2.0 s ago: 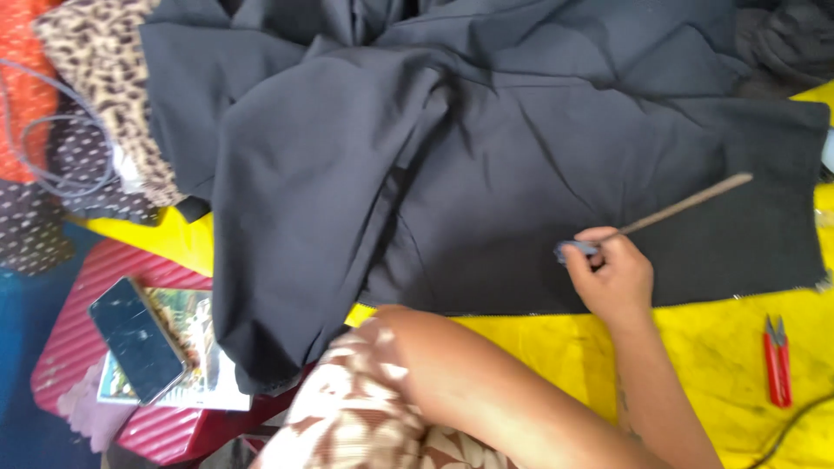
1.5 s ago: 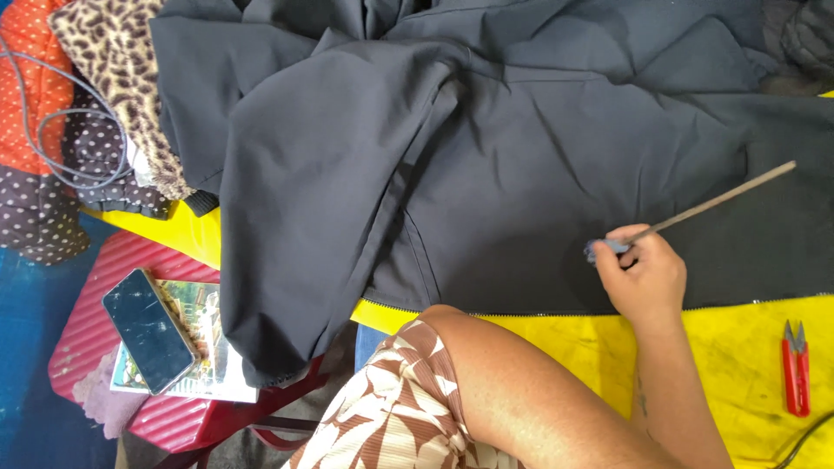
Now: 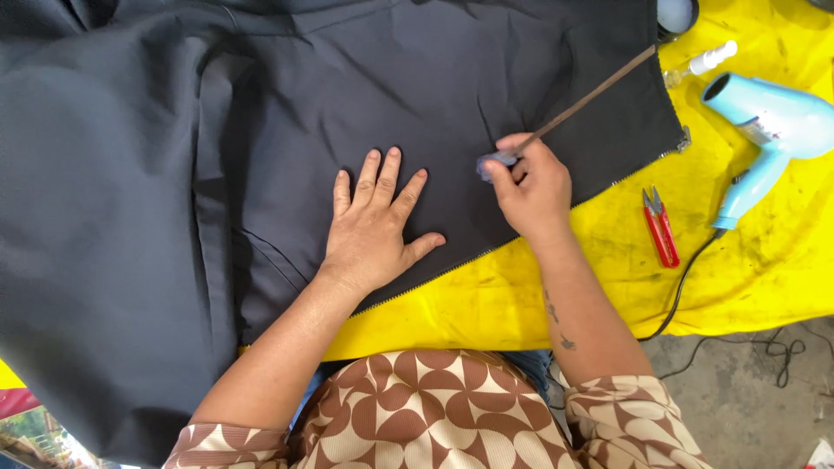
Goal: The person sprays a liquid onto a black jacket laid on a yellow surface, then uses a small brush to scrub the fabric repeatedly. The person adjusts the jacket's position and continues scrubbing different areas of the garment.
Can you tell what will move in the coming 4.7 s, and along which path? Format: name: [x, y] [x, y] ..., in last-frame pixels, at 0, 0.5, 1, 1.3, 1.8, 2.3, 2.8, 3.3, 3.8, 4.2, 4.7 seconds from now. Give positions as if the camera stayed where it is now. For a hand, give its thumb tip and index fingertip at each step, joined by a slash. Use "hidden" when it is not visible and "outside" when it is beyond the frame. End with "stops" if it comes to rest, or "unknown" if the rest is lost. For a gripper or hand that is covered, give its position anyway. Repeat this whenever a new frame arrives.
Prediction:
wooden stick brush with blue cloth tip: [567, 113] [567, 120] [563, 125] [521, 123] [526, 130] [547, 143] [581, 142] [611, 127] [565, 148] [580, 133] [586, 129]
black zippered jacket: [280, 143] [280, 141] [284, 140] [278, 144] [275, 144] [275, 145] [279, 141] [293, 145] [314, 153] [313, 149] [302, 151]
left hand: [443, 241]/[421, 175] [446, 240]/[421, 173] [446, 240]/[422, 173] [445, 240]/[420, 174] [445, 241]/[421, 175] [446, 239]/[422, 172] [446, 240]/[422, 173] [470, 234]/[476, 182] [503, 234]/[488, 165] stops
right hand: [489, 166]/[501, 145] [482, 168]/[498, 154] [474, 171]/[490, 158] [460, 171]/[474, 161] [457, 186]/[473, 171] [473, 193]/[492, 181] [503, 194]/[519, 183] [533, 166]/[541, 157] [517, 205]/[520, 191] [508, 183]/[511, 167] [513, 186]/[519, 171]

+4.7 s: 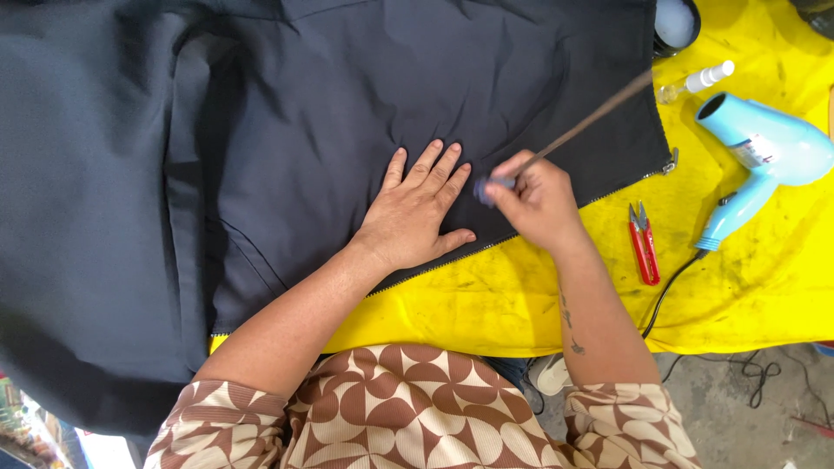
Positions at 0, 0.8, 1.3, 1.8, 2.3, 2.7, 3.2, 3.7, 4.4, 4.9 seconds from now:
wooden stick brush with blue cloth tip: [566, 137] [578, 127] [584, 130] [619, 115] [451, 149] [469, 133] [449, 133] [430, 147] [478, 131] [475, 131]
black zippered jacket: [267, 137] [275, 127] [275, 136] [275, 136] [283, 137] [287, 131] [283, 132] [285, 134] [291, 127] [286, 132]
left hand: [474, 237]/[465, 167] [471, 234]/[465, 170] [341, 270]/[323, 209] [359, 250]/[354, 203] [394, 184]/[404, 146] [400, 189]/[404, 138] [389, 173]/[405, 141] [371, 163]/[396, 133] [383, 169]/[397, 140] [367, 170]/[374, 137]
right hand: [488, 190]/[495, 174] [493, 190]/[501, 174] [509, 186]/[514, 174] [521, 149]/[536, 134] [430, 224]/[430, 205] [418, 203]/[430, 194] [409, 211]/[420, 202] [398, 225]/[407, 216] [390, 203]/[397, 188] [393, 199]/[399, 184]

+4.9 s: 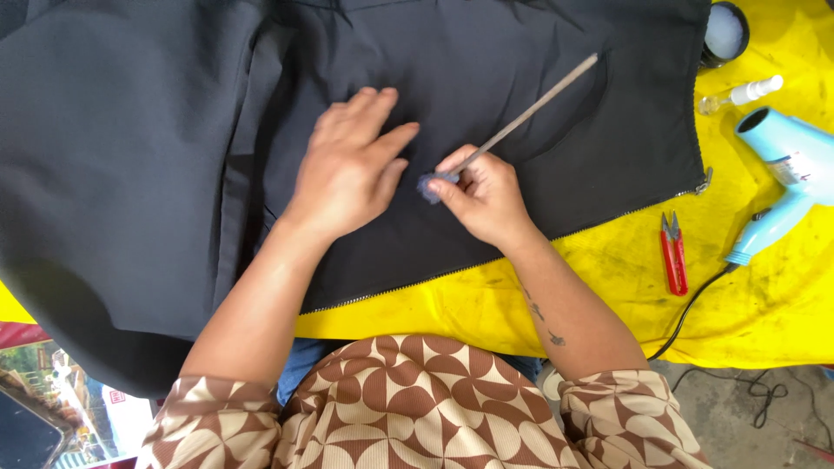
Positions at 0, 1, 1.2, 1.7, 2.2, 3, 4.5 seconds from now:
wooden stick brush with blue cloth tip: [509, 128] [529, 144] [479, 195] [468, 204] [468, 200] [529, 158] [531, 162]
black zippered jacket: [323, 117] [338, 130] [325, 140] [310, 142] [314, 133] [314, 135] [302, 136]
left hand: [399, 160]/[409, 127] [415, 233]/[417, 198] [405, 243]/[405, 201] [410, 232]/[415, 194] [414, 235]/[419, 193] [414, 232]/[419, 193] [430, 237]/[438, 193]
right hand: [422, 191]/[429, 176] [446, 201]/[454, 186] [428, 263]/[433, 246] [425, 275]/[427, 254] [435, 280]/[436, 260] [451, 215]/[457, 199] [465, 234]/[470, 218]

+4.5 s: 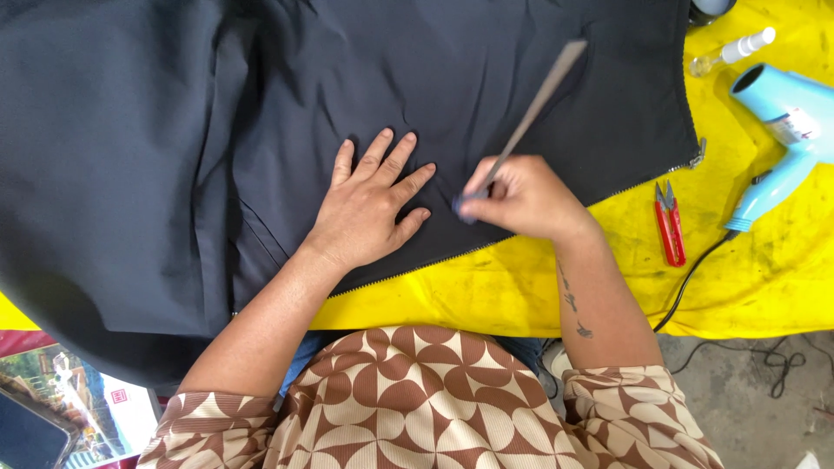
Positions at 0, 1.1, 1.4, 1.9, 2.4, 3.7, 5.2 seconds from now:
wooden stick brush with blue cloth tip: [523, 128] [569, 95] [561, 104] [562, 105] [556, 117] [603, 146] [642, 53]
black zippered jacket: [287, 117] [281, 118] [287, 116] [286, 115] [285, 114] [290, 113] [331, 120]
left hand: [425, 213]/[430, 167] [467, 213]/[470, 165] [471, 238]/[466, 158] [471, 239]/[467, 155] [472, 238]/[469, 155] [475, 242]/[472, 159] [499, 229]/[497, 155]
right hand: [460, 207]/[464, 191] [492, 166]/[506, 139] [490, 178]/[495, 165] [495, 183]/[499, 172] [497, 192]/[500, 181] [532, 200]/[532, 192] [553, 68]/[554, 76]

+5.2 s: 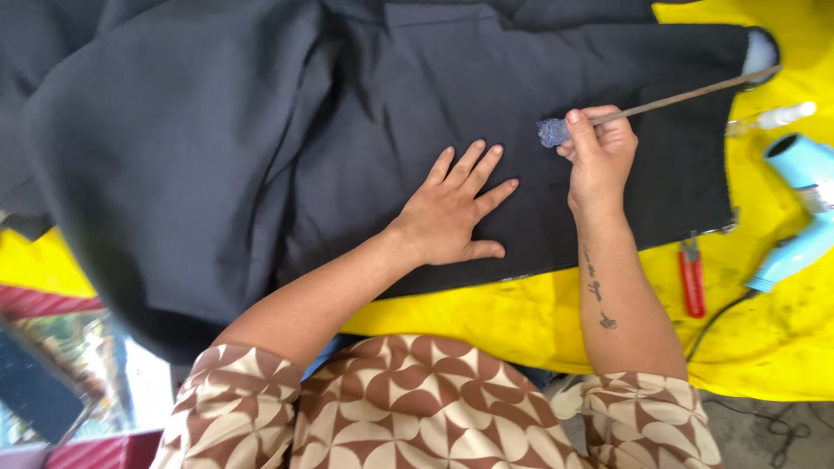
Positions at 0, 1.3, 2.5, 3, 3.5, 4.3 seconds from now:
wooden stick brush with blue cloth tip: [658, 104] [548, 196] [546, 171] [545, 163] [400, 135] [371, 171]
black zippered jacket: [358, 124] [358, 124] hidden [387, 113] [375, 116] [369, 120]
left hand: [505, 252]/[511, 182] [185, 311]/[76, 288] unknown
right hand: [573, 108]/[573, 115] [446, 193]/[454, 191] [458, 191]/[466, 189] [459, 183]/[465, 180] [329, 188]/[339, 178] [325, 226]/[334, 217]

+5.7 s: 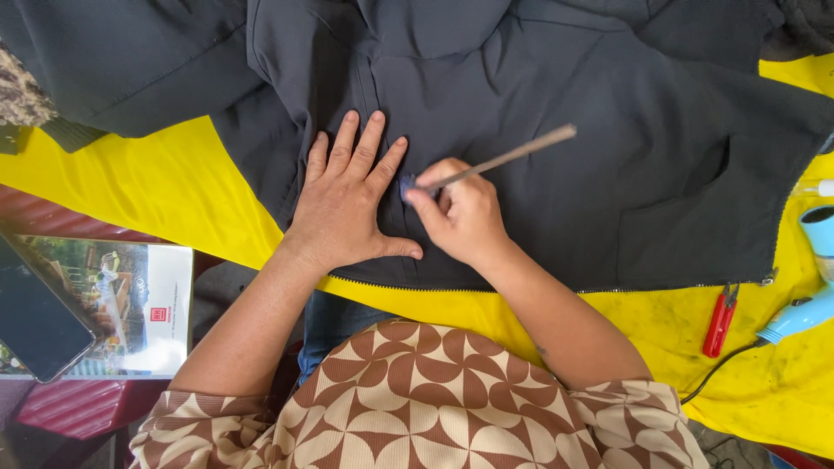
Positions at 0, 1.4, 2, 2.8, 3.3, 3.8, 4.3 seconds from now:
wooden stick brush with blue cloth tip: [490, 164] [534, 166] [510, 174] [501, 123] [492, 150] [432, 119] [462, 141]
left hand: [428, 259]/[405, 139] [435, 254]/[406, 138] [415, 204]/[407, 142] [418, 105]/[401, 74] [413, 95]/[397, 40] [400, 80]/[386, 79] [404, 72]/[393, 65]
right hand: [409, 190]/[419, 180] [449, 181]/[451, 172] [434, 205]/[440, 198] [422, 173]/[422, 173] [406, 169]/[410, 170] [390, 181]/[405, 178] [387, 148]/[399, 153]

